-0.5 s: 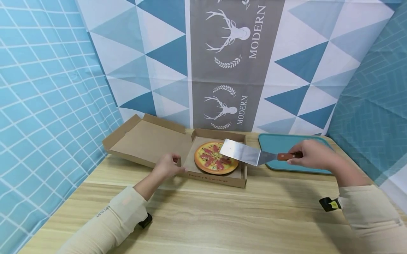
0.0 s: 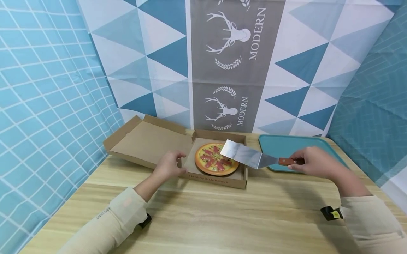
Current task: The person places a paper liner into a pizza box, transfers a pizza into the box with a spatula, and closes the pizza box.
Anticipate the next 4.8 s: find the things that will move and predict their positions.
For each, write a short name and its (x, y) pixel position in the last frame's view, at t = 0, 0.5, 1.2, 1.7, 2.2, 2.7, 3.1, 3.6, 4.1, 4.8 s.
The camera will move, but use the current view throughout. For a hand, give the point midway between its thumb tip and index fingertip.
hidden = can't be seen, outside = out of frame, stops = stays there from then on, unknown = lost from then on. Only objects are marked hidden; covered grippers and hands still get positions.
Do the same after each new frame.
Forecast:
metal spatula with wooden handle: (262, 159) (267, 162) (282, 158) (292, 156) (304, 160) (313, 162) (317, 162) (320, 163) (321, 163) (324, 163)
left hand: (182, 165) (191, 164) (195, 169) (197, 173) stops
right hand: (288, 169) (293, 171) (307, 168) (316, 169) (326, 173) (334, 173) unknown

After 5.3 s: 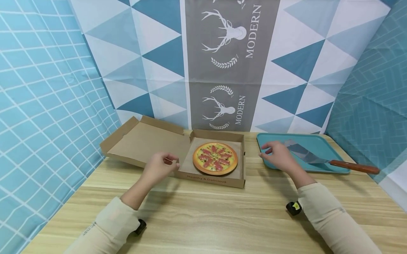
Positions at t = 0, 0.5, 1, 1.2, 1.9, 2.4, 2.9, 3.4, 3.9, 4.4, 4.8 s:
left hand: (173, 164) (150, 159) (130, 162) (128, 163) (133, 162) (132, 159) (133, 155) (135, 151) (138, 148) (140, 146) (141, 147)
right hand: (258, 152) (247, 153) (243, 154) (241, 154) (241, 153) (241, 153) (241, 154) (241, 157) (241, 158) (240, 161) (244, 154)

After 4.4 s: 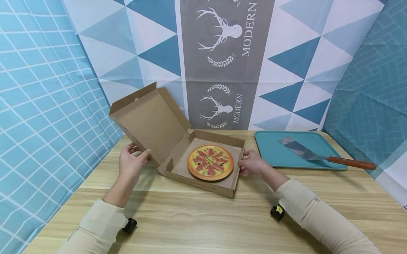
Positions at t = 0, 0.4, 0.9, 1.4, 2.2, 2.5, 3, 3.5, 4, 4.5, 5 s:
brown cardboard pizza box: (181, 150) (181, 150) (182, 150) (182, 150) (185, 148) (188, 146) (192, 145) (196, 144) (198, 143) (200, 143) (202, 142)
left hand: (137, 147) (138, 147) (139, 147) (140, 147) (144, 143) (148, 140) (156, 134) (159, 132) (161, 130) (165, 127) (168, 127)
right hand: (238, 159) (242, 153) (241, 140) (241, 142) (245, 147) (248, 150) (252, 155) (253, 159) (254, 161) (254, 164) (248, 148)

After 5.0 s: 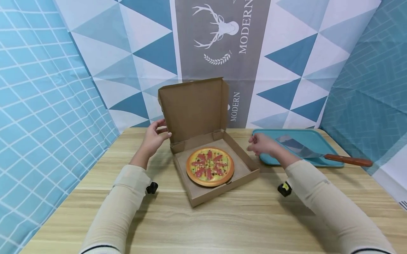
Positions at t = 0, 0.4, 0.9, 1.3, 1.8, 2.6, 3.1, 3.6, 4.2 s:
brown cardboard pizza box: (199, 141) (201, 140) (202, 140) (204, 139) (211, 137) (216, 136) (217, 136) (217, 139) (219, 146)
left hand: (164, 126) (166, 126) (167, 126) (170, 124) (179, 120) (183, 114) (184, 117) (184, 124) (186, 136)
right hand: (246, 147) (232, 120) (226, 117) (228, 118) (240, 119) (244, 117) (243, 119) (244, 122) (244, 133)

